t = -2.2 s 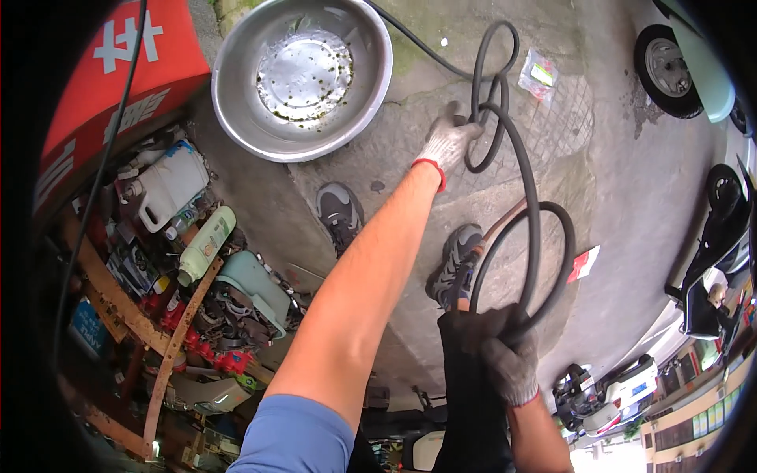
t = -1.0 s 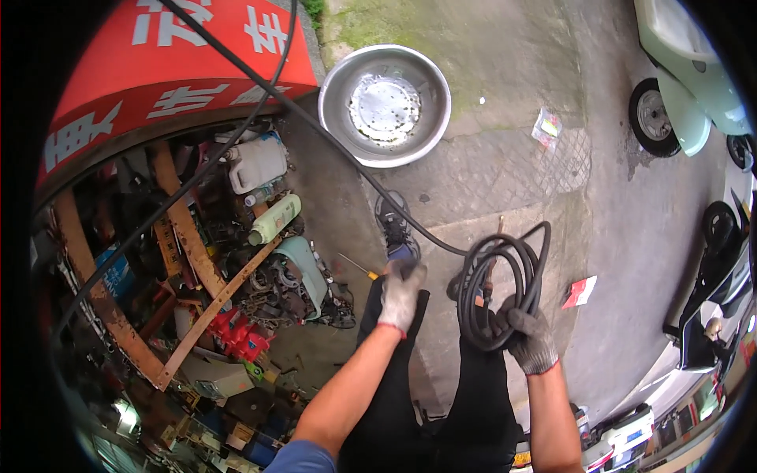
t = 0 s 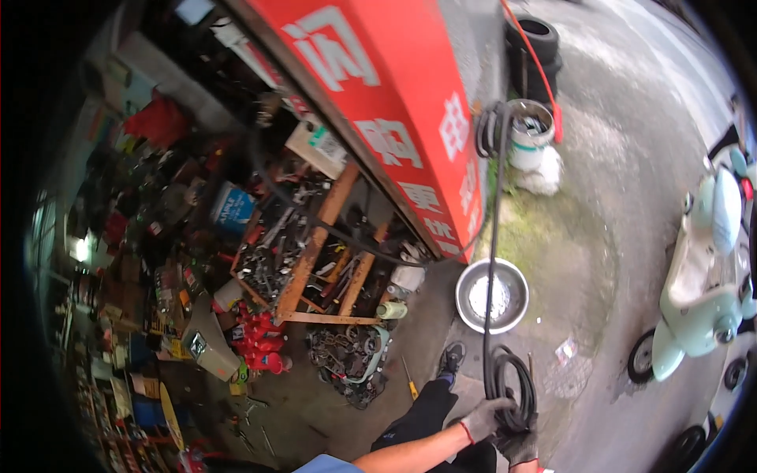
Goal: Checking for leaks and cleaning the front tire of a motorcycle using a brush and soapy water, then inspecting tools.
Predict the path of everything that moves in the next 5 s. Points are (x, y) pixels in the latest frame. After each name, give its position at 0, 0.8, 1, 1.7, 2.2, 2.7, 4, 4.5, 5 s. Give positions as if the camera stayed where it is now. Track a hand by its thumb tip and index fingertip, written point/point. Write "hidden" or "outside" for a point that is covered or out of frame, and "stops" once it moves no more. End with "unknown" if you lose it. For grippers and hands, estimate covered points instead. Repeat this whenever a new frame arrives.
black rubber air hose: (512, 388) (584, 311) (603, 249) (501, 125) (495, 141) (513, 134) hidden (504, 134) (504, 134)
left hand: (511, 405)/(514, 402) (421, 345)/(427, 341) (396, 350)/(398, 347) (418, 402)/(414, 400) (225, 207)/(226, 209) (246, 83)/(252, 79) unknown
right hand: (538, 412)/(512, 408) (614, 346)/(624, 322) (654, 262)/(646, 237) (521, 112)/(506, 96) (509, 139)/(499, 107) (521, 149)/(520, 140) (525, 350)/(537, 344) (500, 353)/(510, 345) (475, 465)/(479, 459)

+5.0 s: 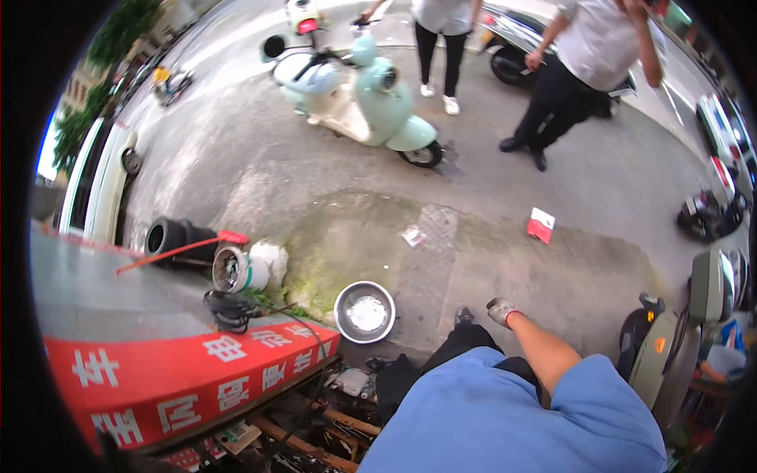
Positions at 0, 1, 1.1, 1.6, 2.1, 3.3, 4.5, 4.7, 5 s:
small clear plastic packet: (413, 235) (413, 235) (413, 235) (413, 235) (437, 233) (332, 181) (205, 247) hidden hidden
red and white pouch: (541, 225) (541, 225) (541, 225) (543, 222) (522, 222) (322, 176) (194, 250) (193, 263) (204, 274)
left hand: (123, 432)/(104, 413) (448, 258)/(446, 261) (458, 260)/(456, 262) (438, 247)/(426, 241) (442, 244)/(437, 246) (332, 186)/(305, 179) (311, 297)/(317, 303) (335, 270)/(345, 277) (310, 257)/(323, 263)
right hand: (491, 312)/(489, 308) (576, 268)/(575, 269) (564, 252)/(564, 253) (537, 237)/(544, 235) (532, 242)/(535, 243) (361, 202)/(372, 207) (214, 247)/(221, 241) (219, 258)/(221, 255) (237, 264)/(234, 263)

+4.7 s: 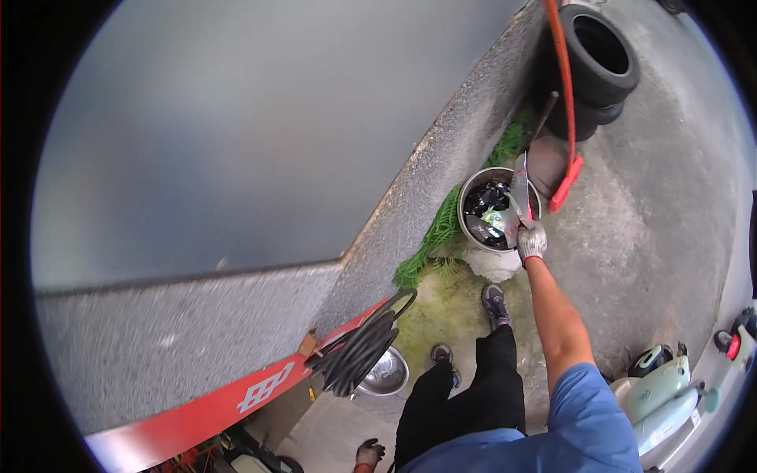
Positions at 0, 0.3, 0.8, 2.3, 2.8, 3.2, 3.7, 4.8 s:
red and white pouch: (520, 193) (496, 191) (493, 192) (454, 298) hidden hidden hidden hidden
yellow-handled screwdriver: hidden hidden hidden (311, 389) (311, 389) (311, 389) (316, 391) (183, 335)
left hand: (380, 445)/(377, 438) (396, 448)/(393, 441) (398, 444)/(396, 437) outside outside/(419, 471) outside outside (274, 450)/(279, 447)
right hand: (522, 220)/(528, 218) (503, 236)/(510, 222) (503, 244)/(505, 226) (398, 376)/(400, 374) (327, 396)/(330, 395) (328, 397)/(330, 395) (326, 394)/(326, 391) (184, 324)/(187, 316)

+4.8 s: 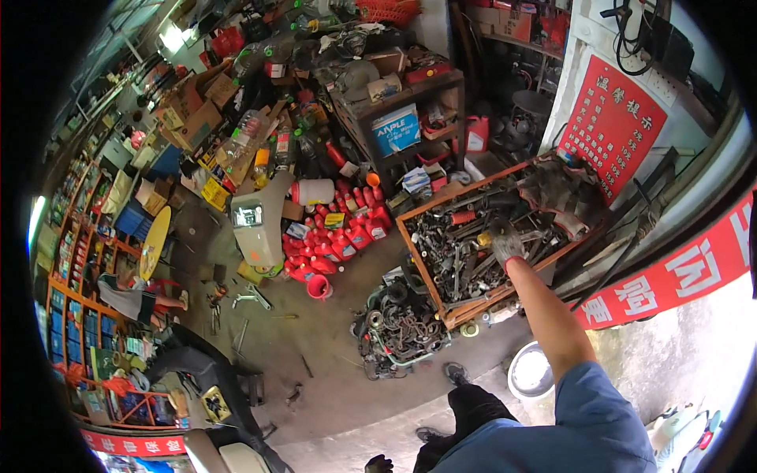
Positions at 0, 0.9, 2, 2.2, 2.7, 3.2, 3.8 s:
yellow-handled screwdriver: (490, 238) (512, 213) hidden hidden hidden hidden hidden
left hand: (379, 456)/(384, 453) (377, 393)/(381, 391) outside outside outside outside outside
right hand: (493, 228)/(494, 224) (615, 193)/(613, 179) outside/(299, 472) outside outside outside outside

